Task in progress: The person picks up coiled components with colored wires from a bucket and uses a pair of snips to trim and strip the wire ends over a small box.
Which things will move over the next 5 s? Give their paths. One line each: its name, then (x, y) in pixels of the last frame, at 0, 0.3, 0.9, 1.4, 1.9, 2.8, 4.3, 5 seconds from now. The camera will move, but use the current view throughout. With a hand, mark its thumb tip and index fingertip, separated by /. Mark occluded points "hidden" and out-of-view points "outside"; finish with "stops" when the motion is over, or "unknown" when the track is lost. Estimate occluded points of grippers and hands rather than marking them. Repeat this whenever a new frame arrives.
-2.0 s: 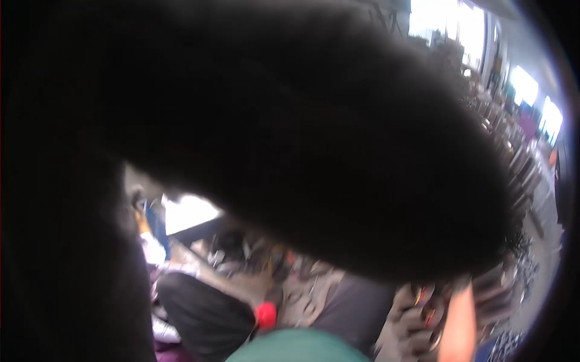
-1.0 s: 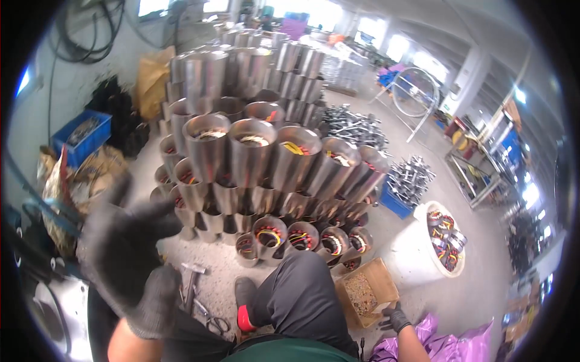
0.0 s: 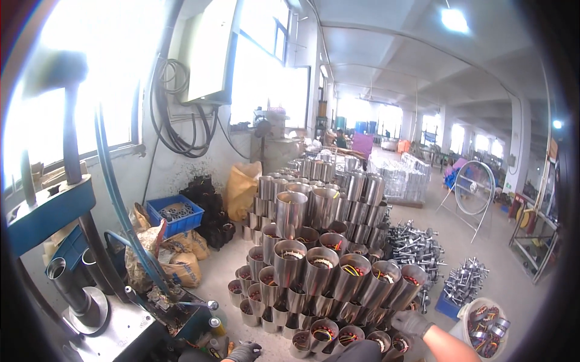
black-handled metal snips: outside outside outside hidden hidden (343, 322) (355, 351) hidden
left hand: (261, 352)/(259, 347) (257, 353)/(257, 348) outside outside outside (304, 307)/(303, 310) (334, 348)/(334, 345) (273, 324)/(272, 302)
right hand: (394, 327)/(393, 323) (345, 332)/(344, 329) (355, 339)/(354, 338) (352, 342)/(352, 341) (340, 341)/(334, 339) (329, 312)/(311, 319) (352, 358)/(349, 349) (372, 347)/(369, 340)

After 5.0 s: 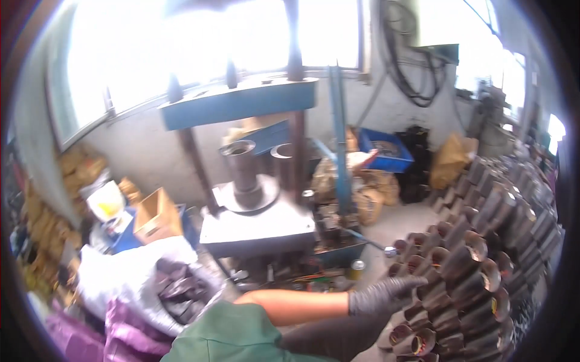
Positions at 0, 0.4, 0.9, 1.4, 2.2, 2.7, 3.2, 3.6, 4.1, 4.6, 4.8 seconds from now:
left hand: (403, 303)/(421, 283) (236, 168)/(224, 152) (233, 163)/(229, 149) (218, 162)/(215, 154) (413, 351)/(417, 347) outside outside/(417, 359) (415, 357)/(416, 357) (432, 333)/(432, 334) (423, 358)/(428, 352) (431, 354)/(435, 349)

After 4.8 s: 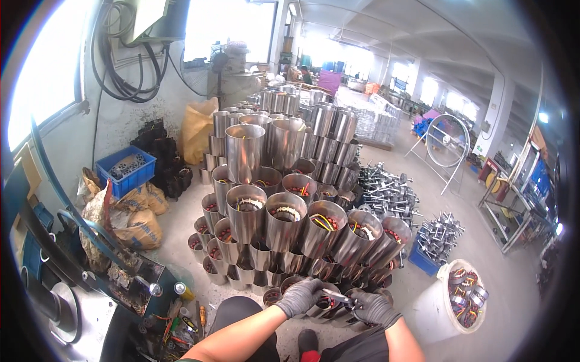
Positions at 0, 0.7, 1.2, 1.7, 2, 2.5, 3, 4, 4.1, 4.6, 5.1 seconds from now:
black-handled metal snips: (343, 300) (419, 331) hidden hidden hidden hidden hidden (477, 297) (473, 296) (476, 293) (479, 289)
left hand: (323, 292)/(321, 286) (330, 304)/(328, 299) (312, 305)/(312, 301) (322, 250)/(327, 223) (325, 248)/(332, 225) (314, 320)/(315, 316) (302, 332)/(303, 325) (304, 330)/(303, 323) (305, 330)/(304, 323) (301, 331)/(300, 324) (317, 334)/(318, 326)
right hand: (357, 310)/(353, 297) (415, 338)/(423, 332) outside outside outside outside outside (468, 308)/(476, 300) (469, 305)/(476, 297) (456, 296)/(458, 287) (468, 289)/(471, 284)

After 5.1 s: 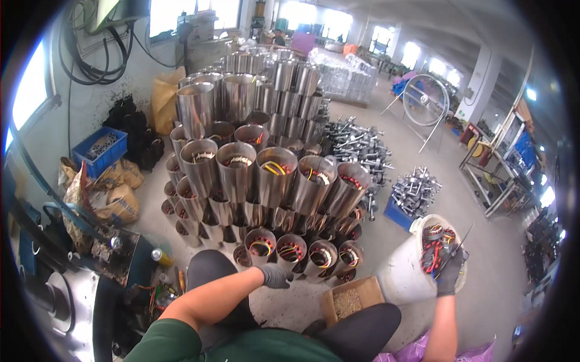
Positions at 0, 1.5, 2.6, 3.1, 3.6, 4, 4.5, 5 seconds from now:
black-handled metal snips: (458, 249) (413, 263) (365, 257) (378, 258) (364, 268) (368, 272) (348, 281) (339, 266)
coiled stator with colored wires: (437, 257) (383, 274) (345, 262) (356, 265) (341, 281) (340, 282) (335, 286) (327, 288)
left hand: (287, 290)/(289, 282) (320, 298)/(317, 288) (341, 251)/(341, 256) (347, 270)/(346, 278) (342, 293)/(357, 276) (344, 288)/(354, 278) (342, 282)/(352, 277) (334, 300)/(348, 280)
right hand: (445, 248)/(448, 243) (397, 263)/(390, 263) (356, 263)/(353, 254) (365, 265)/(362, 255) (351, 276)/(355, 267) (352, 278)/(359, 265) (341, 279)/(352, 264) (335, 280)/(343, 268)

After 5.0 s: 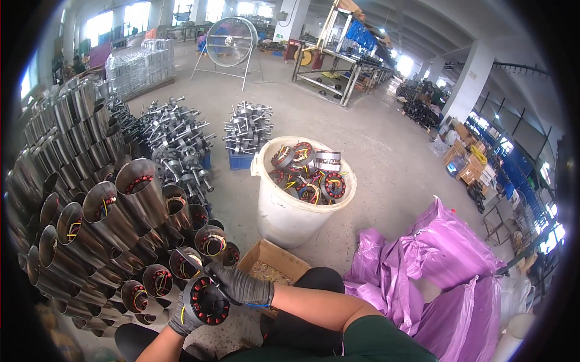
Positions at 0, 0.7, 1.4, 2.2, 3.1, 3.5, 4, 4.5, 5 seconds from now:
black-handled metal snips: (201, 269) (210, 265) (220, 261) (230, 271) (266, 284) (267, 285) (280, 285) (265, 291) (267, 292)
coiled stator with colored wires: (208, 300) (209, 292) (218, 298) (202, 309) (212, 298) (222, 297) (235, 296) (237, 300) hidden
left hand: (222, 307)/(215, 279) (209, 286)/(216, 275) (191, 273)/(193, 270) (194, 276)/(191, 263) (213, 274)/(218, 272) (230, 272)/(234, 272) (243, 277)/(247, 278) (248, 277)/(248, 275) (254, 284)/(253, 281)
right hand: (211, 283)/(206, 267) (213, 280)/(213, 265) (210, 278)/(214, 268) (219, 254)/(203, 267) (259, 288)/(257, 279) (266, 285)/(262, 285) (283, 292)/(277, 291) (263, 298)/(256, 293) (266, 299)/(264, 302)

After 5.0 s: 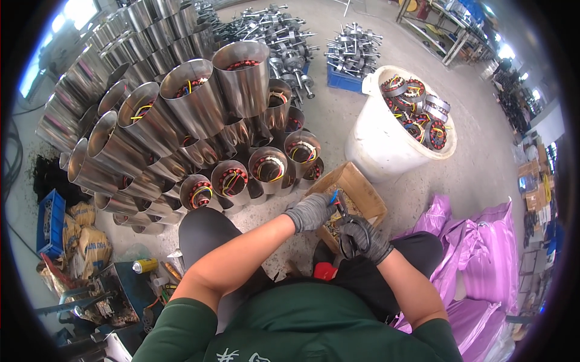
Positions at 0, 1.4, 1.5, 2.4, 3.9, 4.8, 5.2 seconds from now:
black-handled metal snips: (345, 220) (365, 186) (366, 178) (356, 153) hidden (474, 167) hidden
coiled stator with colored wires: hidden (202, 204) (163, 223) (207, 348) hidden hidden hidden
coiled stator with colored wires: (437, 108) hidden hidden hidden (430, 103) (439, 161) (402, 223)
left hand: (334, 206)/(333, 203) (170, 206)/(188, 180) (136, 240)/(149, 206) (184, 345)/(180, 345) (280, 190)/(278, 184) (296, 192)/(297, 186) (276, 215)/(273, 211)
right hand: (342, 227)/(337, 229) (362, 174)/(358, 182) (365, 171)/(359, 178) (357, 152)/(346, 146) (430, 106)/(433, 97) (467, 172)/(462, 164) (413, 222)/(413, 223)

